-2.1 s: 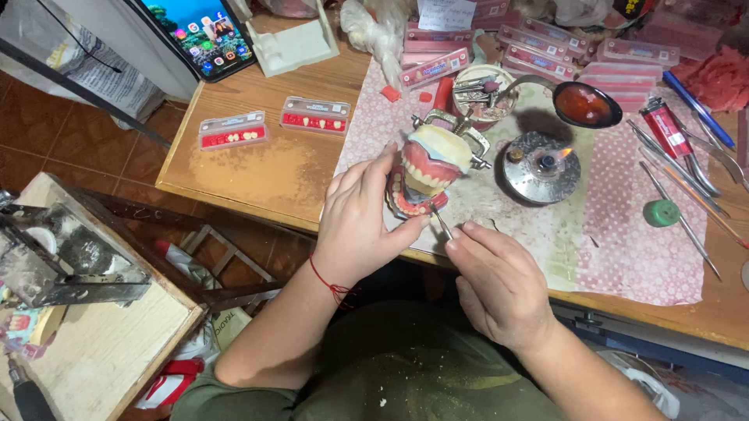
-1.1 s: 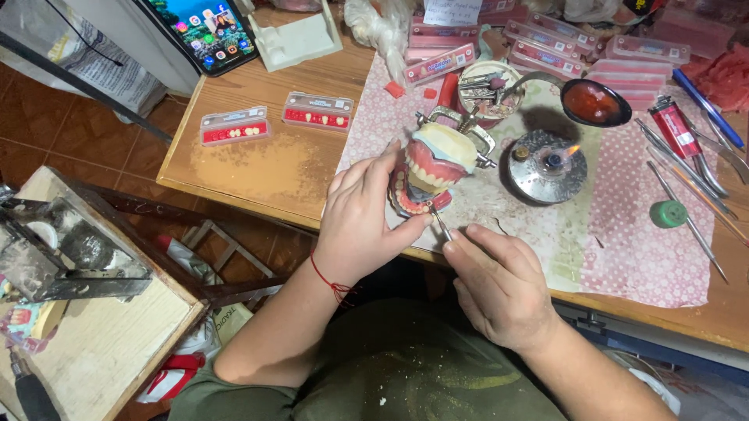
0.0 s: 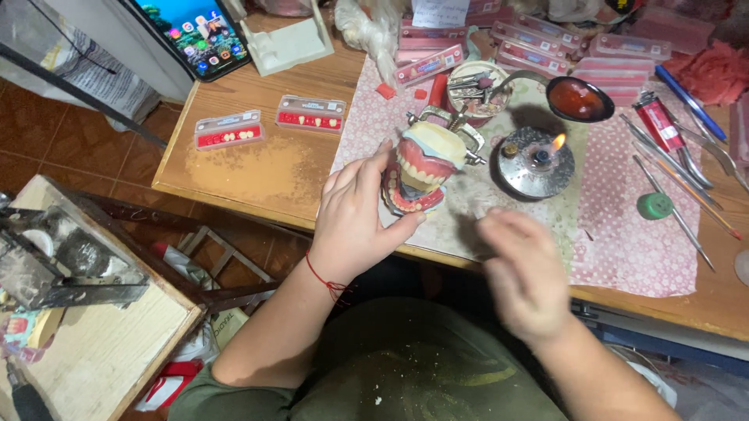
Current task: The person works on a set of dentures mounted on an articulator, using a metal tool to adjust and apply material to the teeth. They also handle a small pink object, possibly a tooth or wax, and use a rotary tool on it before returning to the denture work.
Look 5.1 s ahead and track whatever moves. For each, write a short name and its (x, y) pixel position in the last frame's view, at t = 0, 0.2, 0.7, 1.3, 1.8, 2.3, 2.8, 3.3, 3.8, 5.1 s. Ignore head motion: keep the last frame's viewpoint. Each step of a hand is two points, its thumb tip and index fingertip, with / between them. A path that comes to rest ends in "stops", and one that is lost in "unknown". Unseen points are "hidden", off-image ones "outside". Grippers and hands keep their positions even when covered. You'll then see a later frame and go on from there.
metal wax tool: (549, 212) (596, 205) (592, 202) (590, 204) (444, 228) (438, 229) (444, 225) (447, 228) (445, 225) (608, 185)
left hand: (420, 219)/(392, 151) (420, 215)/(390, 150) (422, 215)/(391, 150) (422, 214)/(394, 151) (421, 213)/(393, 151) (421, 216)/(393, 153) (424, 215)/(393, 154) (423, 214)/(392, 152) (422, 215)/(392, 153) (314, 166)/(317, 157)
right hand: (495, 262)/(487, 226) (592, 201)/(590, 187) (599, 203)/(587, 186) (597, 207)/(584, 190) (459, 270)/(448, 242) (448, 277)/(442, 245) (459, 266)/(448, 237) (460, 268)/(451, 240) (455, 265)/(447, 238) (624, 209)/(614, 199)

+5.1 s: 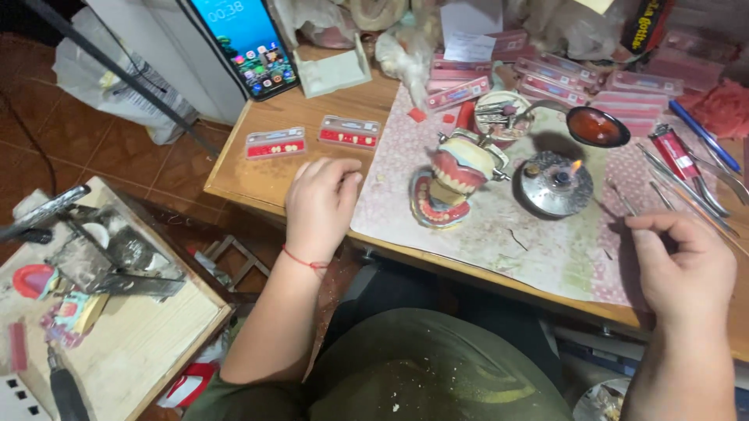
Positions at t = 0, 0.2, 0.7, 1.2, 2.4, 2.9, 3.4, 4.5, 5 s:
metal wax tool: (627, 207) (606, 212) (629, 224) stops
small artificial tooth: hidden (376, 180) hidden hidden (456, 215) stops
left hand: (354, 176)/(357, 168) (368, 174)/(373, 169) (378, 181)/(379, 185) (459, 266)/(448, 259) (435, 231)/(427, 158) (436, 231)/(429, 154) stops
right hand: (644, 231)/(634, 221) (628, 234)/(625, 222) (590, 258)/(582, 251) (478, 270)/(468, 266) (458, 218)/(455, 209) (453, 219)/(451, 210) stops

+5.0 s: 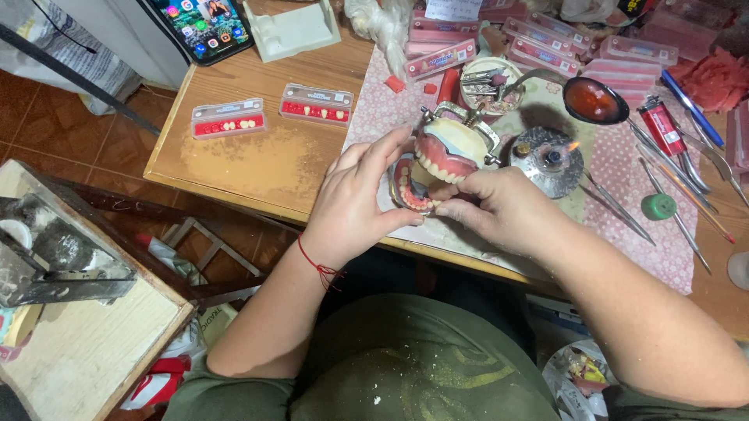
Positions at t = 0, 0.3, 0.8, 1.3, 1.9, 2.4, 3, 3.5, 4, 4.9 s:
articulator with dentures: (442, 158) (442, 157) (443, 157) (445, 157) (443, 156) (441, 156) (442, 156) (445, 165) (460, 174) (456, 177)
metal wax tool: (619, 208) (619, 208) (619, 208) (619, 208) (619, 208) (619, 208) (619, 208) (619, 208) (627, 213) (672, 234)
left hand: (420, 220)/(406, 130) (420, 221)/(407, 130) (416, 219)/(407, 129) (419, 222)/(405, 154) (417, 218)/(405, 161) (419, 218)/(407, 161) (417, 218)/(406, 161) (420, 221)/(406, 142) (451, 193)/(464, 87) (462, 129)/(455, 91)
right hand: (435, 207)/(431, 198) (432, 205)/(436, 197) (433, 205)/(438, 194) (433, 206)/(434, 196) (434, 208)/(436, 196) (433, 205)/(432, 195) (431, 207)/(435, 201) (450, 214)/(452, 186) (616, 220)/(635, 217) (651, 211)/(645, 201)

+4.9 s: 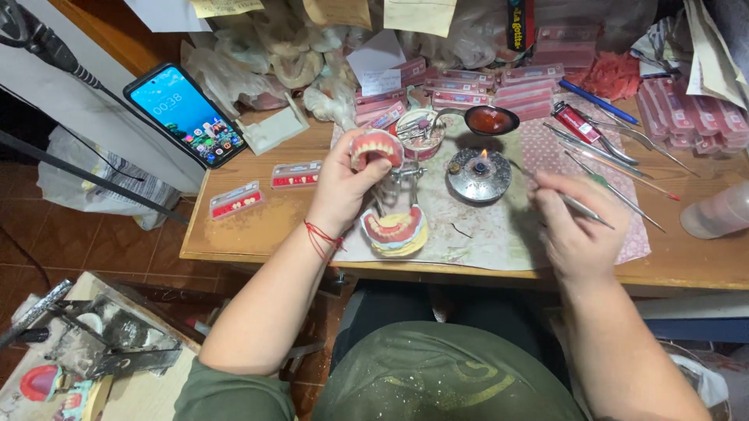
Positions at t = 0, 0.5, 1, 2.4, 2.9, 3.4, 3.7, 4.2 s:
articulator with dentures: (389, 196) (409, 231) (405, 228) (396, 227) (396, 230) (393, 230) (394, 229) (395, 207)
metal wax tool: (566, 199) (544, 175) (543, 179) (496, 216) (494, 211) (483, 239) (479, 243) (453, 189)
left hand: (389, 163)/(380, 139) (430, 194)/(436, 173) (435, 198)/(435, 180) (430, 195)/(430, 187) (431, 197)/(434, 188) (428, 199)/(433, 186) (425, 195)/(429, 183) (403, 167)/(399, 150)
right hand: (543, 186)/(538, 180) (547, 165)/(526, 165) (541, 167)/(516, 159) (455, 209)/(483, 209) (452, 208)/(476, 207) (437, 224)/(459, 228) (435, 233)/(455, 233) (410, 186)/(444, 179)

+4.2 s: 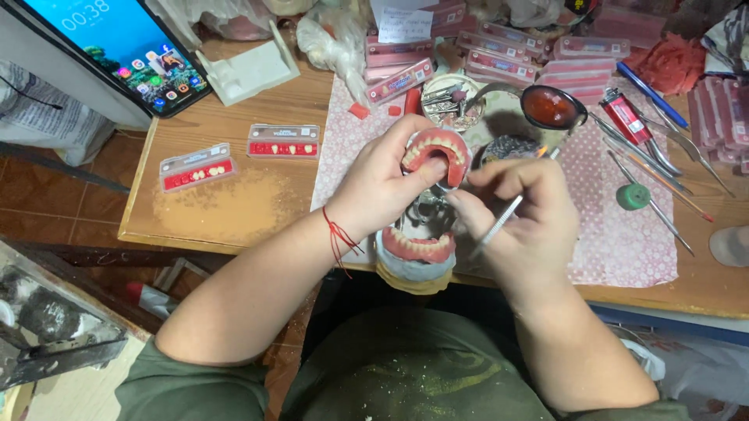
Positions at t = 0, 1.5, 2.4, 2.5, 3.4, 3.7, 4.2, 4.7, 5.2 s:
articulator with dentures: (424, 213) (421, 210) (426, 210) (426, 211) (418, 214) (420, 206) (416, 199) stops
metal wax tool: (513, 207) (502, 190) (704, 208) outside (568, 244) (614, 236) (624, 188) (586, 214) (586, 214)
left hand: (442, 164)/(436, 138) (440, 163)/(432, 136) (444, 166)/(439, 144) (443, 165)/(435, 145) (447, 172)/(445, 152) (439, 160)/(433, 138) (430, 155)/(421, 134) (386, 169)/(383, 129) (425, 275)/(425, 221)
right hand: (454, 194)/(504, 194) (446, 187)/(492, 196) (640, 166)/(731, 172) (726, 143)/outside (516, 206)/(535, 216) (581, 227)/(579, 228) (598, 225)/(590, 239) (520, 253)/(515, 243) (436, 280)/(457, 208)

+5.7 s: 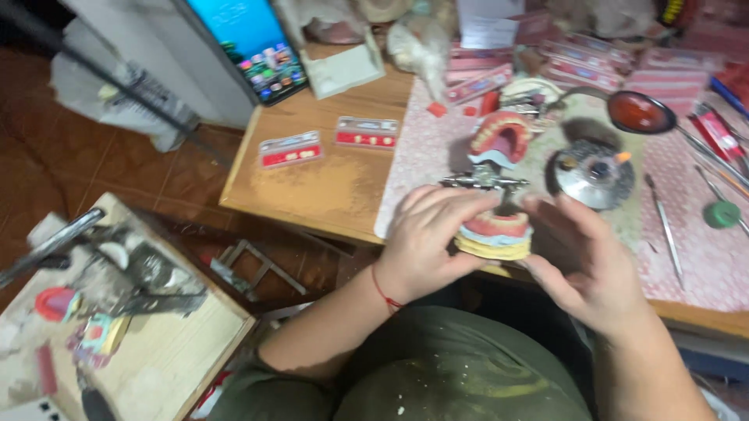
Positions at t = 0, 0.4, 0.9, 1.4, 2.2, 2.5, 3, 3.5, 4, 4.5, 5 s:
articulator with dentures: (494, 187) (461, 198) (461, 198) (461, 198) (461, 198) (461, 198) (461, 198) (461, 198) (461, 198) hidden hidden
clear case of molar teeth on red strip: (290, 150) (290, 150) (306, 152) (321, 156) (329, 159) (334, 157) (296, 166) (296, 166) (296, 166) (296, 166) hidden
small artificial tooth: hidden hidden hidden hidden (332, 168) (335, 168) (333, 217) hidden hidden hidden hidden
black rotary handpiece: (94, 401) (94, 401) (94, 401) (94, 401) (94, 401) (94, 401) (94, 401) (94, 401) (94, 401) (94, 401) (125, 363)
left hand: (501, 254)/(495, 201) (323, 195)/(318, 181) (303, 157)/(303, 153) (319, 152)/(315, 156) (335, 178)/(328, 169) (335, 176)/(327, 170) (335, 221)/(323, 216) (298, 346)/(301, 345) outside outside outside
right hand: (532, 266)/(559, 203) (447, 298)/(446, 298) (309, 231)/(302, 178) (317, 233)/(335, 200) (324, 232)/(341, 203) (324, 232)/(343, 202) (340, 225)/(326, 218) (309, 331)/(301, 331) (235, 412)/(223, 399) outside outside/(90, 376)

